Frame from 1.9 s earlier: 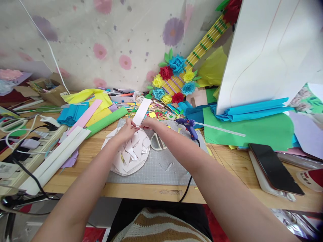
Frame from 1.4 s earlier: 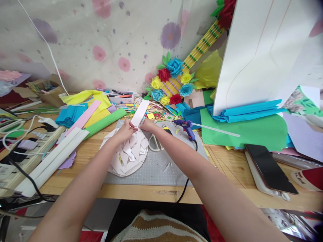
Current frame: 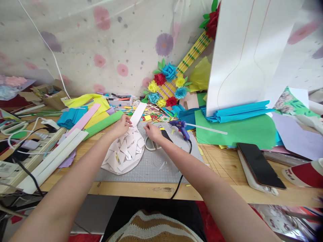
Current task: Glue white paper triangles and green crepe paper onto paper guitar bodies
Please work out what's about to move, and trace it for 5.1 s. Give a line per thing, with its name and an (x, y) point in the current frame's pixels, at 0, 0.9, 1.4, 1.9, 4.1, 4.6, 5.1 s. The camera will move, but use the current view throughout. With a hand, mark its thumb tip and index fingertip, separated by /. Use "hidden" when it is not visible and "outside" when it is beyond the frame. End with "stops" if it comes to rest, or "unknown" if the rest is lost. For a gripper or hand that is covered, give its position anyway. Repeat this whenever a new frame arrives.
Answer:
left hand: (127, 126)/(128, 120) (124, 133)/(132, 125) unknown
right hand: (145, 127)/(145, 129) (143, 131)/(137, 129) (135, 135)/(137, 130) (127, 138)/(131, 131) (135, 135)/(135, 129) (135, 136)/(134, 132) (135, 135)/(134, 132)

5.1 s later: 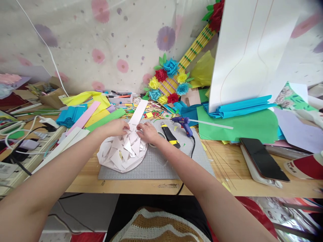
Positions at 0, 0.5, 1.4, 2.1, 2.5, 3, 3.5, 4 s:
left hand: (126, 133)/(129, 131) (131, 128)/(133, 125) (137, 131)/(137, 126) (137, 131)/(137, 125) (138, 132)/(137, 123) (138, 136)/(136, 126) (140, 142)/(136, 131) (141, 141)/(137, 130)

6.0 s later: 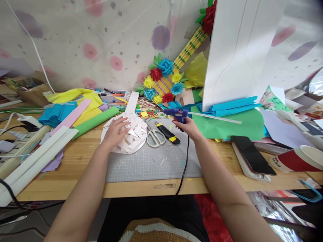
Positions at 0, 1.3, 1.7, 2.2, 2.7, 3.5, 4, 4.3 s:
blue hot glue gun: (179, 115) (154, 131) (158, 129) (164, 124) (176, 118) (177, 122) stops
left hand: (130, 128)/(132, 124) (129, 128)/(126, 128) (134, 132)/(130, 130) stops
right hand: (172, 122)/(174, 122) (150, 137)/(157, 139) (154, 134)/(158, 138) (159, 127)/(160, 133) (171, 120)/(171, 124) (172, 125)/(176, 126) (157, 132)/(163, 136) (135, 133)/(137, 132)

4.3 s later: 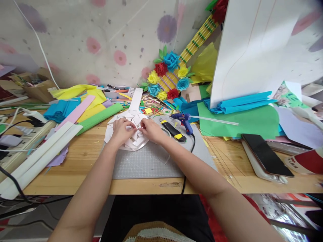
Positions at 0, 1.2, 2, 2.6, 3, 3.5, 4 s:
left hand: (136, 129)/(135, 128) (137, 126)/(137, 119) (138, 126)/(137, 119) (130, 120)/(132, 114) (131, 120)/(131, 114) (130, 116)/(129, 106) (131, 118)/(131, 111)

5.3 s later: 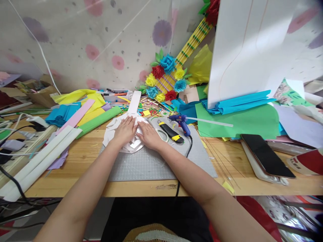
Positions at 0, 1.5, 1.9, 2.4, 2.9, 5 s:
left hand: (136, 125)/(135, 119) (137, 125)/(135, 118) (96, 113)/(101, 109) (111, 120)/(113, 118) (103, 117)/(107, 117) (105, 137)/(102, 134)
right hand: (137, 134)/(136, 123) (135, 133)/(135, 121) (136, 133)/(136, 122) (136, 133)/(136, 122) (147, 126)/(144, 116) (144, 124)/(148, 116)

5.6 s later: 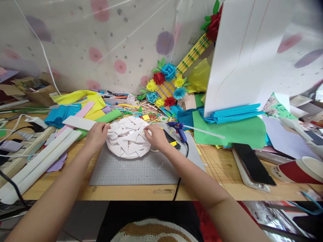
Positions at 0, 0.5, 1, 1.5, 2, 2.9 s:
green crepe paper roll: (102, 121) (102, 121) (105, 120) (107, 104) (120, 97) (142, 136)
left hand: (108, 125)/(110, 129) (104, 129)/(107, 126) (113, 122)/(109, 117) (112, 107)/(109, 96) (127, 99)/(117, 93) (139, 119)/(139, 120)
right hand: (145, 131)/(144, 132) (152, 130)/(153, 133) (154, 134)/(153, 130) (154, 140)/(152, 129) (155, 132)/(154, 125) (143, 132)/(150, 119)

